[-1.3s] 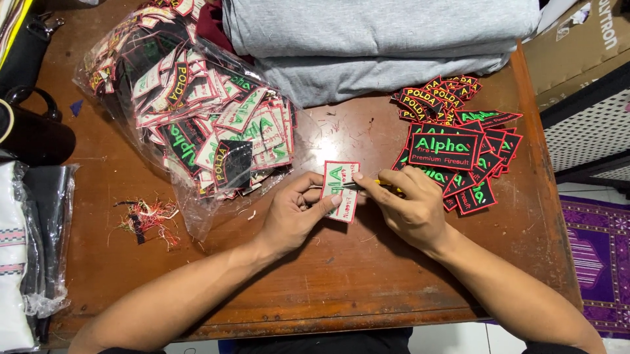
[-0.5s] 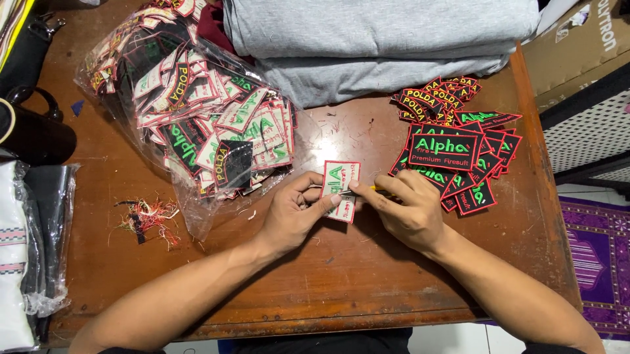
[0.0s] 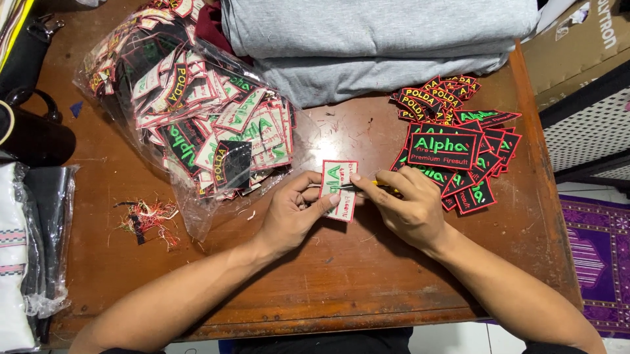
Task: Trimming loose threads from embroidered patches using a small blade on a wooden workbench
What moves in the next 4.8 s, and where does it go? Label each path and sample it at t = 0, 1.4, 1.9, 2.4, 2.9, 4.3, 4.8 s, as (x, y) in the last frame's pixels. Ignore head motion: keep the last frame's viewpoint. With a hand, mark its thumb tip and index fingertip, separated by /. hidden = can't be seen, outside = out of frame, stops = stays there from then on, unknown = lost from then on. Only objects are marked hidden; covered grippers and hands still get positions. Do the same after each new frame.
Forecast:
yellow-handled thread snips: (370, 184) (369, 186) (376, 185) (381, 175) (370, 183) (374, 186) (375, 176)
left hand: (342, 197)/(342, 183) (340, 201)/(339, 186) (345, 197)/(343, 181) (328, 188)/(329, 179) (329, 189)/(334, 175) (338, 191)/(344, 186) (329, 185)/(338, 185)
right hand: (368, 187)/(354, 179) (369, 187)/(353, 181) (376, 189)/(361, 180) (373, 179)/(365, 169) (361, 189)/(354, 173) (359, 191)/(355, 171) (367, 181)/(363, 163)

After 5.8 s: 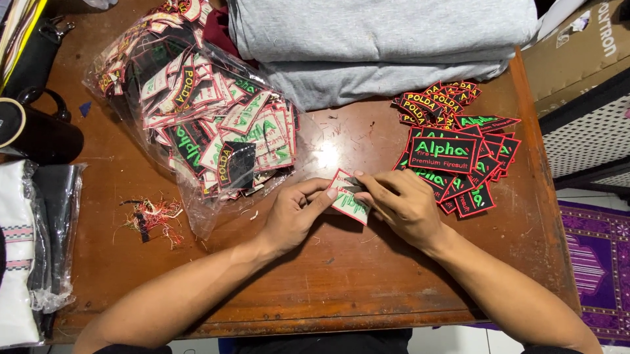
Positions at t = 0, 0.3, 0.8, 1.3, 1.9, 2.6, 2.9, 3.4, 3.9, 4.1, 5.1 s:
red-bordered Alpha patch with white backing: (349, 197) (352, 199) (354, 202) (354, 203) (354, 204) (348, 206) (328, 204) stops
left hand: (335, 189)/(347, 185) (338, 193)/(350, 187) (339, 196)/(352, 190) (338, 196)/(352, 190) (339, 196)/(351, 188) (345, 204)/(341, 189) (345, 196)/(342, 185) stops
right hand: (361, 192)/(356, 176) (362, 192)/(357, 178) (362, 193)/(356, 180) (360, 193)/(356, 183) (364, 192)/(355, 181) (360, 194)/(351, 183) (359, 197)/(351, 188) (363, 196)/(355, 182) stops

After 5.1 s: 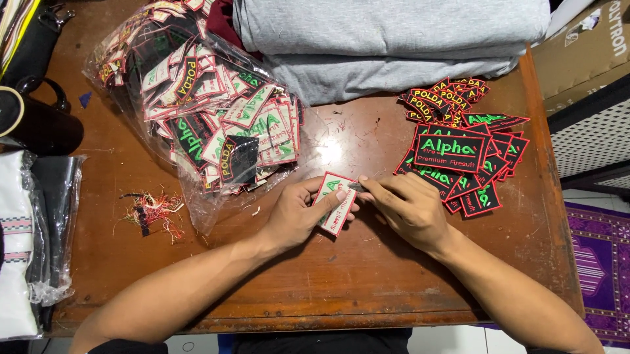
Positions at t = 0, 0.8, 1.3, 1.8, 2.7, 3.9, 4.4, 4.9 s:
red-bordered Alpha patch with white backing: (335, 204) (335, 200) (342, 200) (353, 205) (355, 205) (358, 193) (361, 201) (356, 215)
left hand: (348, 194)/(355, 195) (344, 192)/(347, 186) (343, 191)/(350, 183) (345, 199)/(346, 182) (347, 193)/(351, 182) (342, 189)/(347, 179) (341, 190)/(348, 184) (341, 191)/(347, 188)

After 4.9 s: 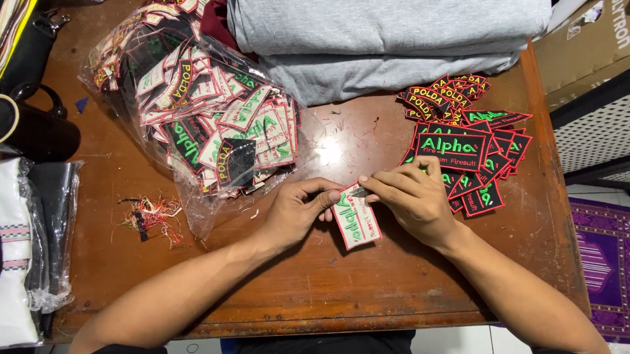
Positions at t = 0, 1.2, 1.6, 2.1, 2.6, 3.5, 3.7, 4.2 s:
red-bordered Alpha patch with white backing: (355, 216) (350, 224) (350, 225) (350, 226) (352, 224) (356, 176) (356, 180) (353, 203)
yellow-handled thread snips: (374, 190) (373, 191) (372, 192) (372, 192) (373, 188) (410, 163) (406, 169) (398, 186)
left hand: (340, 192)/(346, 189) (341, 194)/(348, 193) (340, 195)/(349, 194) (340, 195)/(349, 193) (341, 194)/(349, 192) (332, 185)/(331, 180) (333, 188)/(333, 183) (339, 192)/(344, 205)
right hand: (367, 191)/(361, 179) (366, 198)/(360, 186) (364, 199)/(359, 188) (365, 196)/(359, 187) (365, 193)/(359, 184) (391, 161)/(386, 156) (386, 167)/(386, 177) (375, 185)/(380, 197)

